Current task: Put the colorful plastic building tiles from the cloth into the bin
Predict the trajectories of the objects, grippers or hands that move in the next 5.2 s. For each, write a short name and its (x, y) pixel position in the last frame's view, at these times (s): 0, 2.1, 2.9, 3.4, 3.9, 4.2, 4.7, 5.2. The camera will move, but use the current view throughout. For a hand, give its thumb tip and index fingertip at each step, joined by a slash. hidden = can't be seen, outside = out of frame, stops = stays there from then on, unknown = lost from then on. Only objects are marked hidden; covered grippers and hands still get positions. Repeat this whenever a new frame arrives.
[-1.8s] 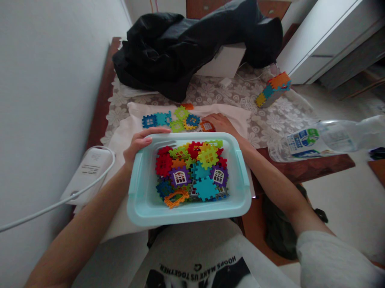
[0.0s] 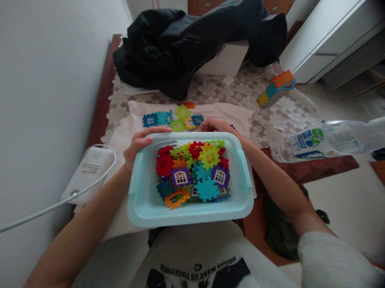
orange tile with white window: hidden (224, 122) (220, 167) stops
blue window tile: (197, 121) (214, 121) (182, 155) stops
gray window tile: hidden (218, 124) (200, 191) stops
right hand: (205, 138)/(199, 133) (223, 120)/(209, 114) (223, 139)/(213, 133) (216, 135)/(211, 133) (211, 133)/(204, 127) (217, 137)/(209, 128) (216, 137)/(211, 134) (217, 136)/(213, 134)

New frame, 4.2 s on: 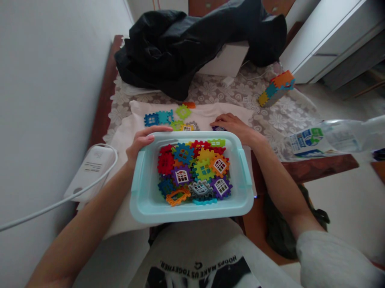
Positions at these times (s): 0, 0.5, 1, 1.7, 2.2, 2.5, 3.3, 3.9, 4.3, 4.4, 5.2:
red window tile: hidden hidden hidden hidden hidden (213, 128) (215, 124) (215, 125) (214, 125) (213, 126) (221, 118)
purple tile with white window: (219, 128) (218, 128) (221, 129) (222, 129) (222, 129) (224, 126) (226, 122) (227, 121) (227, 122) (227, 122) (230, 118)
right hand: (218, 136)/(210, 128) (217, 136)/(211, 133) (218, 135)/(213, 133) (221, 135)/(217, 135) (221, 136)/(217, 135) (217, 131)/(212, 131) (221, 126)/(214, 121) (220, 125)/(213, 120) (220, 125)/(212, 120) (219, 125)/(212, 120) (221, 119)/(217, 116)

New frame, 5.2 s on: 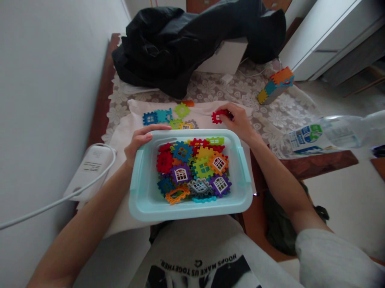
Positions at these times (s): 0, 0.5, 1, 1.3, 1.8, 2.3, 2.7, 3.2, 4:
red window tile: (220, 116) (234, 126) (184, 182) stops
purple tile with white window: (229, 117) (240, 135) (191, 166) stops
right hand: (220, 117)/(216, 115) (245, 121)/(231, 112) (205, 136)/(196, 129) (204, 138)/(198, 136) (214, 135)/(212, 133) unknown

